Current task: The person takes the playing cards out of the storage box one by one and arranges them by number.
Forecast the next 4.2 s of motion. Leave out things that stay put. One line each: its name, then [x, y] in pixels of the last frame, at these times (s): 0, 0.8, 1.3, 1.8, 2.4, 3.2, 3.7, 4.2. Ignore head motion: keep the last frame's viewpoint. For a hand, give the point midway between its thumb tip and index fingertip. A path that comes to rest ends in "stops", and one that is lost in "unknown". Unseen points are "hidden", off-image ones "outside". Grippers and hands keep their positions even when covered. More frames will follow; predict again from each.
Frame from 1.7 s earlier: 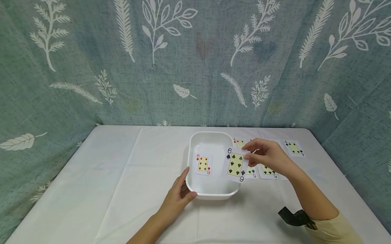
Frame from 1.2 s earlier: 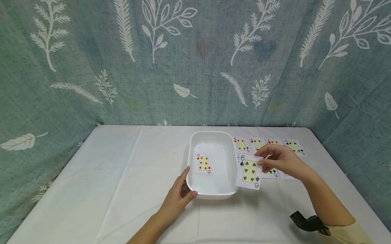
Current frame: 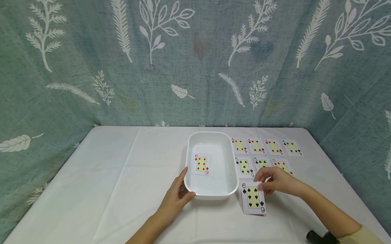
right hand: [248, 185] [246, 186] [245, 188] [245, 188] [245, 185] [243, 160] [234, 150] [221, 147]

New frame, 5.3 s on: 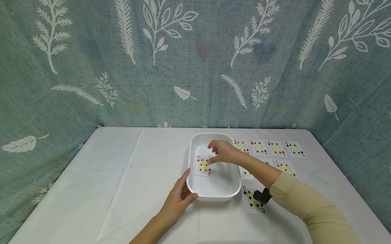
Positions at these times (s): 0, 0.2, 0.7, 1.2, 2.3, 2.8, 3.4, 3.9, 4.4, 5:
six of diamonds card: [204, 165] [204, 165] [204, 165] [204, 166] [205, 163] [213, 156] [227, 161] [245, 167] [264, 180] [279, 194]
right hand: [201, 155] [200, 157] [200, 161] [201, 161] [203, 152] [213, 145] [226, 149] [244, 156] [263, 167] [275, 180]

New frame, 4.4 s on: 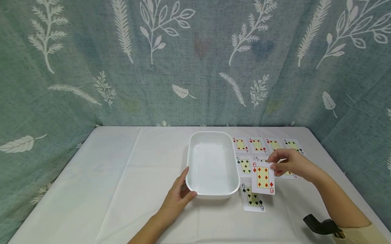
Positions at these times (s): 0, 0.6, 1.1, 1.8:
six of diamonds card: [263, 178] [277, 192] [277, 197] [276, 197]
right hand: [261, 165] [273, 178] [271, 184] [270, 185]

